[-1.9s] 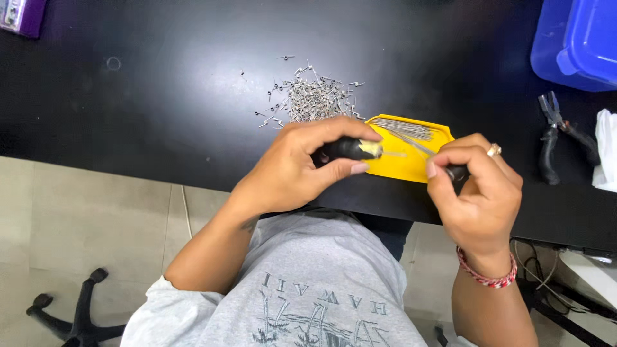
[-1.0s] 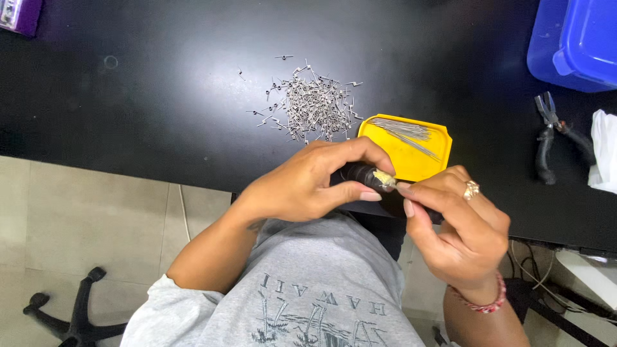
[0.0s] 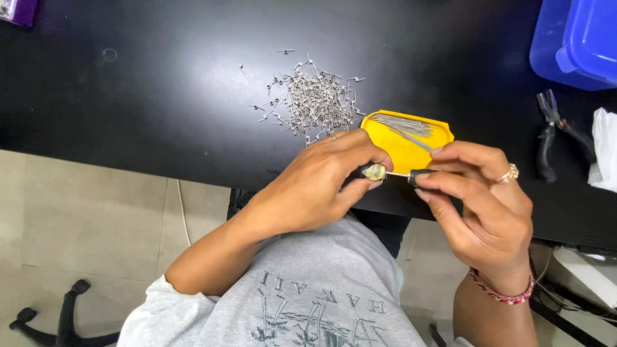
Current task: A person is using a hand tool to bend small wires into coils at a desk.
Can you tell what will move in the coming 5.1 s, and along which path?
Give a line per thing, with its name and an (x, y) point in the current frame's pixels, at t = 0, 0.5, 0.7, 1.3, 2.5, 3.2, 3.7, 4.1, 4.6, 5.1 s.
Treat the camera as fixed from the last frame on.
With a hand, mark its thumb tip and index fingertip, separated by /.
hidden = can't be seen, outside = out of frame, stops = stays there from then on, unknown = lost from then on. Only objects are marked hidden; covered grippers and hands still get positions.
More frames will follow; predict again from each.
black-handled mandrel tool with yellow tip: (367, 173) (375, 179) (378, 176) (373, 164) (350, 142) (281, 102) (283, 110) (292, 124) (328, 143) (367, 178)
short black winding tool: (423, 178) (411, 185) (412, 177) (415, 183) (483, 153) (464, 166) (439, 155) (446, 159) (455, 169) (432, 216)
thin metal wire: (384, 180) (389, 198) (393, 177) (393, 190) (382, 136) hidden hidden hidden hidden hidden
thin metal wire: hidden hidden hidden hidden hidden hidden hidden (399, 140) (403, 143) (391, 196)
left hand: (365, 181)/(388, 168) (372, 189)/(385, 173) (367, 185)/(381, 169) (369, 173)/(408, 169) (368, 155)/(362, 128) (289, 107)/(283, 95) (293, 123)/(286, 100) (286, 135)/(272, 128) (347, 164)/(354, 135) (364, 187)/(390, 174)
right hand: (421, 183)/(423, 177) (409, 197)/(420, 176) (414, 187)/(415, 170) (436, 158)/(419, 213) (473, 161)/(488, 139) (434, 154)/(437, 150) (424, 141)/(427, 139) (431, 139)/(431, 146) (432, 155)/(436, 161) (408, 194)/(411, 203)

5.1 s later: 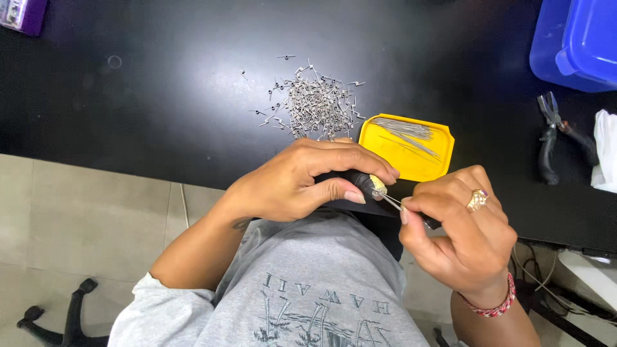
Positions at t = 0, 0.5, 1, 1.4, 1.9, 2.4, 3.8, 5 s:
black-handled mandrel tool with yellow tip: (366, 184) (354, 176) (354, 170) (364, 178) (362, 168) (361, 160) (275, 118) (361, 160)
short black winding tool: (431, 221) (416, 215) (416, 172) (399, 179) (405, 187) (406, 179) (440, 169) (432, 191)
thin metal wire: (390, 201) (376, 185) (369, 174) (378, 196) (379, 198) (388, 177) hidden hidden
left hand: (363, 193)/(389, 180) (372, 190)/(383, 166) (355, 177)/(372, 164) (362, 184)/(377, 170) (355, 185)/(388, 173) (352, 175)/(389, 166) (289, 133)/(249, 134) (387, 170)/(385, 161)
right hand: (408, 199)/(410, 208) (392, 197)/(390, 187) (411, 185)/(417, 168) (405, 187)/(414, 167) (427, 167)/(395, 201) (433, 163)/(405, 197) (422, 161)/(425, 157) (404, 183)/(407, 180)

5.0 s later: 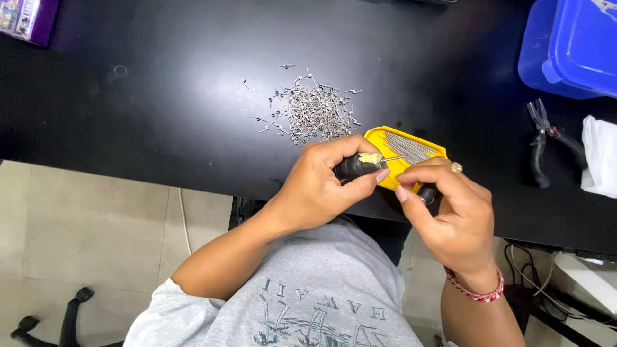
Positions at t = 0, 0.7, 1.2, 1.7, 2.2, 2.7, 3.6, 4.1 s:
black-handled mandrel tool with yellow tip: (359, 165) (368, 189) (360, 181) (357, 175) (367, 184) (362, 170) (361, 162) (366, 166)
short black winding tool: (428, 194) (428, 220) (420, 214) (419, 177) (402, 186) (404, 189) (407, 182) (438, 170)
thin metal wire: (387, 187) (391, 208) (382, 191) (373, 177) (381, 198) (383, 198) (389, 180) (400, 167)
left hand: (384, 174)/(382, 165) (364, 196)/(390, 182) (375, 198)/(378, 171) (360, 183)/(377, 169) (363, 191)/(379, 176) (354, 184)/(387, 175) (364, 177)/(396, 169) (379, 176)/(374, 156)
right hand: (401, 187)/(403, 184) (399, 204)/(402, 207) (394, 195)/(394, 192) (415, 188)/(421, 171) (403, 195)/(410, 176) (428, 174)/(408, 217) (428, 170)/(410, 211) (428, 185)/(441, 157)

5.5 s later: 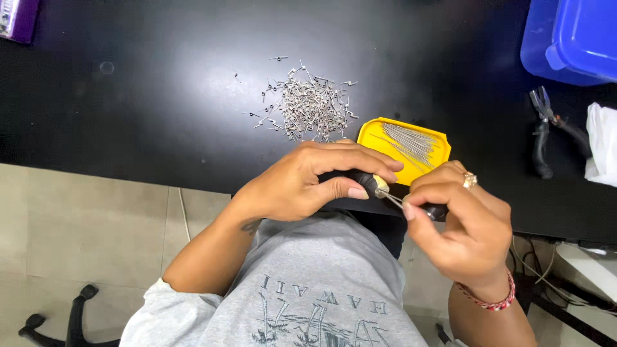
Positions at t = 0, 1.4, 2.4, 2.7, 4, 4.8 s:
black-handled mandrel tool with yellow tip: (369, 182) (363, 175) (379, 174) (375, 171) (285, 122) (346, 149)
short black winding tool: (435, 211) (396, 176) (402, 175) (403, 171) (434, 167) (446, 193)
thin metal wire: (393, 200) (381, 177) (386, 174) (383, 169) hidden hidden
left hand: (366, 188)/(394, 176) (359, 184)/(381, 165) (359, 171)/(393, 152) (359, 165)/(379, 162) (300, 135)/(266, 128) (377, 157)/(370, 157)
right hand: (407, 199)/(413, 206) (398, 186)/(396, 181) (419, 163)/(410, 204) (403, 175)/(412, 168) (416, 156)/(422, 149) (422, 183)/(425, 191)

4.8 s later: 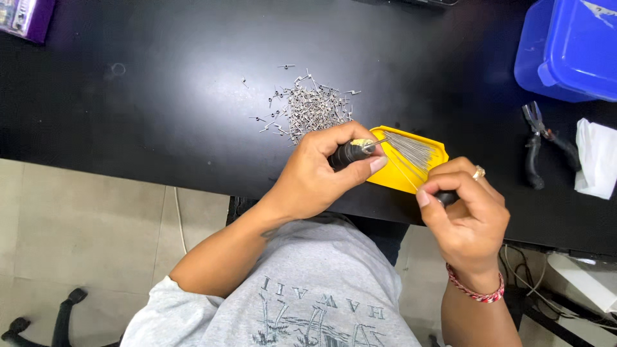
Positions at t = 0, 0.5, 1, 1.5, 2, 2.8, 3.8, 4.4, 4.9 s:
black-handled mandrel tool with yellow tip: (351, 152) (351, 155) (362, 167) (374, 189) (365, 184) (364, 177) (363, 169) (374, 176) (378, 175)
short black winding tool: (445, 198) (440, 195) (437, 191) (432, 222) (423, 216) (419, 184) (404, 186) (403, 178) (408, 177)
thin metal wire: (403, 175) (396, 182) (400, 178) (396, 206) (387, 193) (378, 181) (385, 195) (384, 175) (388, 174)
left hand: (381, 160)/(374, 160) (379, 163)/(372, 164) (384, 182)/(380, 149) (371, 197)/(395, 181) (384, 200)/(395, 174) (372, 188)/(382, 172) (355, 187)/(393, 175) (362, 171)/(382, 168) (365, 170)/(385, 165)
right hand: (422, 187)/(424, 195) (417, 190)/(419, 191) (410, 181)/(414, 187) (399, 201)/(402, 203) (393, 193)/(396, 195) (411, 188)/(412, 173) (411, 191)/(408, 175) (405, 181)/(410, 175) (400, 184)/(411, 167)

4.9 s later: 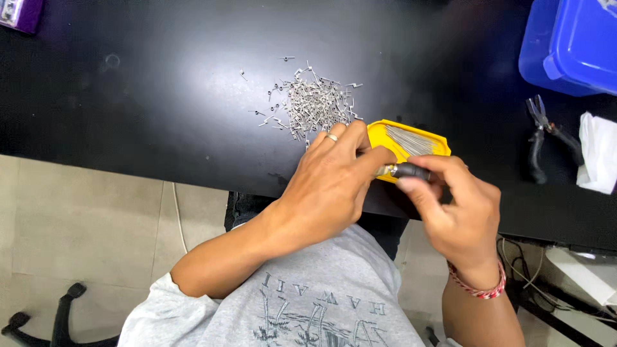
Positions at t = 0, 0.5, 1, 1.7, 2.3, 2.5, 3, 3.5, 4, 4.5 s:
black-handled mandrel tool with yellow tip: (382, 171) (345, 140) (255, 141) (337, 250) hidden hidden hidden (367, 249) (339, 184) (347, 152)
short black winding tool: (412, 173) (497, 166) (481, 178) (501, 193) (507, 185) (506, 179) (472, 170) (439, 162) (443, 161) (434, 157)
left hand: (369, 165)/(388, 161) (365, 151)/(353, 134) (265, 141)/(258, 131) (349, 267)/(344, 243) (346, 216)/(346, 204) (327, 205)/(329, 196) (338, 226)/(344, 215) (357, 254)/(363, 248) (354, 199)/(352, 175) (362, 168)/(363, 141)
right hand: (403, 180)/(414, 163) (491, 173)/(510, 158) (470, 179)/(489, 173) (494, 194)/(510, 191) (498, 185)/(516, 183) (497, 176)/(522, 188) (528, 181)/(483, 197) (424, 156)/(423, 151) (428, 151)/(429, 152) (420, 145)/(421, 148)

